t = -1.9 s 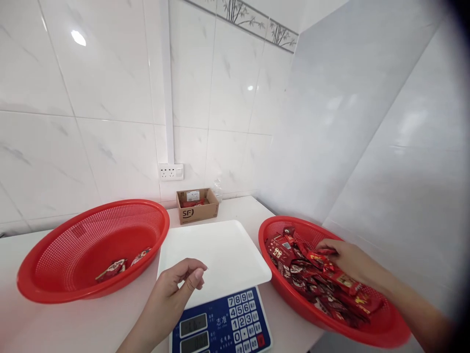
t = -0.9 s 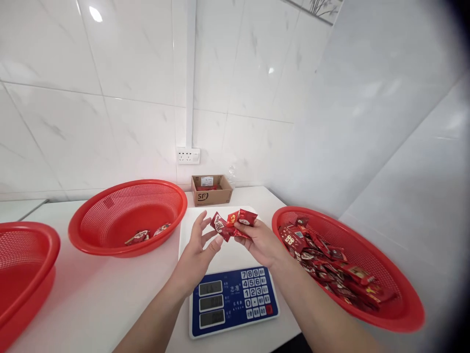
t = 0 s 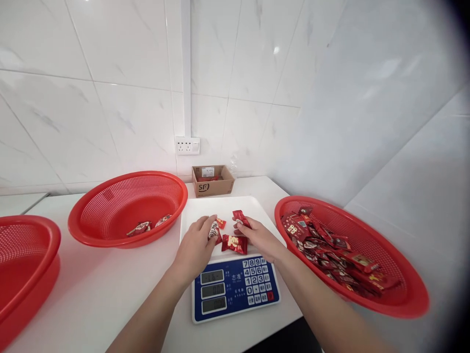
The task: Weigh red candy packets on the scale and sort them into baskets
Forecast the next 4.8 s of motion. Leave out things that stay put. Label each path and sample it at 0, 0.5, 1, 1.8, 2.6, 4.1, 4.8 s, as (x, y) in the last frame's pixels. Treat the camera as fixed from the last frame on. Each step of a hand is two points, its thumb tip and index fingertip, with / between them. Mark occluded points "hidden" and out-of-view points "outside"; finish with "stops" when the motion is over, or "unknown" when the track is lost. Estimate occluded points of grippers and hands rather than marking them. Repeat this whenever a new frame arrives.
dark red candy packet with white label: (214, 232) (211, 232) (208, 231) (205, 227) (215, 247) hidden hidden
red candy packet with white circle: (240, 218) (239, 232) (239, 230) (236, 225) (236, 225) (234, 222) (231, 223)
left hand: (214, 233)/(217, 216) (228, 250)/(229, 236) (225, 254)/(229, 238) (224, 252)/(227, 240) (209, 244)/(224, 242) (227, 250)/(233, 243) (230, 253)/(233, 245)
right hand: (235, 223)/(231, 221) (243, 237)/(237, 222) (241, 243)/(231, 233) (236, 244)/(225, 232) (240, 243)/(225, 237) (236, 220)/(231, 214) (231, 222)/(229, 221)

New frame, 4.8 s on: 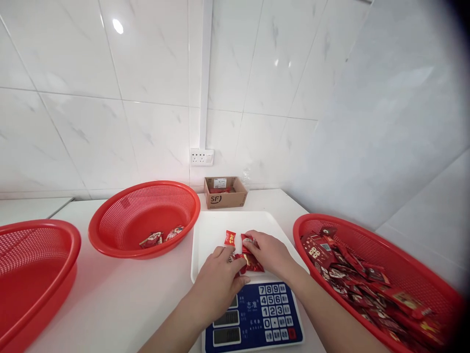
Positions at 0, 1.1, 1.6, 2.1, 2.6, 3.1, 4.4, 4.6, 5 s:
left hand: (246, 277)/(250, 267) (246, 276)/(250, 268) (238, 266)/(242, 257) (232, 261)/(236, 250) (232, 260)/(234, 248) (233, 264)/(236, 251) (232, 264)/(234, 250) (235, 265)/(235, 259) (235, 252)/(232, 246)
right hand: (246, 240)/(244, 238) (245, 239)/(242, 234) (231, 240)/(226, 237) (228, 234)/(221, 228) (231, 233)/(230, 234) (231, 237)/(231, 239) (248, 244)/(236, 232) (272, 248)/(261, 232) (356, 295)/(337, 271)

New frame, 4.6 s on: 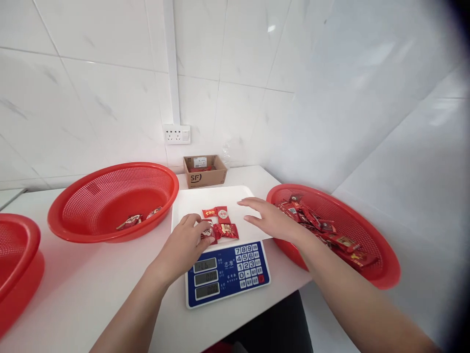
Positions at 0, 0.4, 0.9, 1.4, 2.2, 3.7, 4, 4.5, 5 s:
dark red candy packet with white lettered patch: hidden hidden hidden (341, 227) (249, 280) (298, 238) stops
left hand: (211, 234)/(213, 229) (210, 222)/(209, 218) (206, 218)/(201, 215) (207, 220)/(207, 220) (252, 284)/(254, 287) (231, 223)/(225, 207) (242, 229)/(233, 212) (239, 226)/(231, 210) (249, 234)/(249, 223)
right hand: (246, 216)/(237, 203) (310, 243)/(298, 227) (321, 249)/(305, 239) (330, 225)/(323, 218) (250, 292)/(241, 266) (304, 243)/(299, 249) (302, 244)/(295, 245) (303, 244)/(294, 243) (303, 247)/(298, 252)

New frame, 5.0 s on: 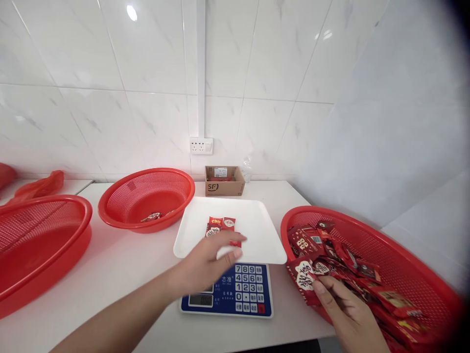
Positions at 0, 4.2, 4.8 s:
dark red candy packet with white lettered patch: (305, 275) hidden (317, 273)
red plastic basket: (148, 199) (126, 222) (130, 216)
left hand: (241, 251)/(247, 240) (115, 258)/(121, 250) (177, 242)/(181, 234)

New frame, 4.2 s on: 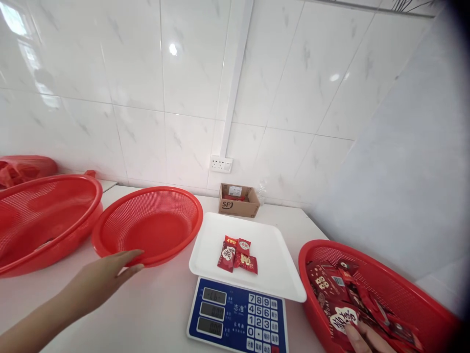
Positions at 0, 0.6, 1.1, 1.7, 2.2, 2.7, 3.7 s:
small orange-red candy packet: (231, 242) (231, 242) (237, 240) (238, 243) (209, 218) (153, 218) (153, 218)
red candy packet with white circle: (244, 246) (244, 246) (244, 246) (244, 246) (244, 246) (253, 252) hidden
left hand: (136, 261)/(139, 253) (196, 256)/(198, 248) (225, 249)/(233, 243) (232, 246)/(238, 237) (205, 221)/(212, 214) (253, 249)/(258, 248) (242, 256)/(249, 260)

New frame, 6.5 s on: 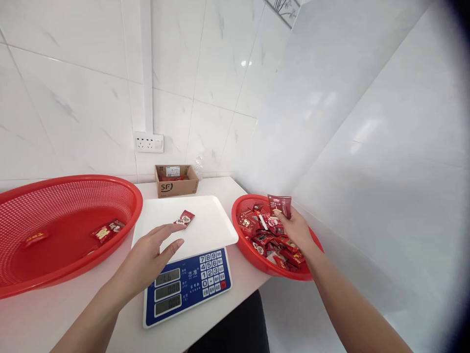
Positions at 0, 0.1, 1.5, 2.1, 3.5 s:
red packet with cream panel: (280, 206) (282, 201) (201, 227) hidden (204, 225)
maroon candy packet: hidden hidden (160, 210) (196, 225) (178, 238)
red packet with white edge: (270, 223) (265, 216) (166, 228) (167, 231) (142, 210)
left hand: (182, 239)/(186, 227) (184, 239)/(188, 226) (164, 221)/(162, 207) (161, 221)/(157, 206) (129, 221)/(137, 208)
right hand: (276, 210)/(276, 207) (273, 205)/(273, 204) (205, 236)/(198, 228) (204, 219)/(201, 220) (255, 247)/(254, 248)

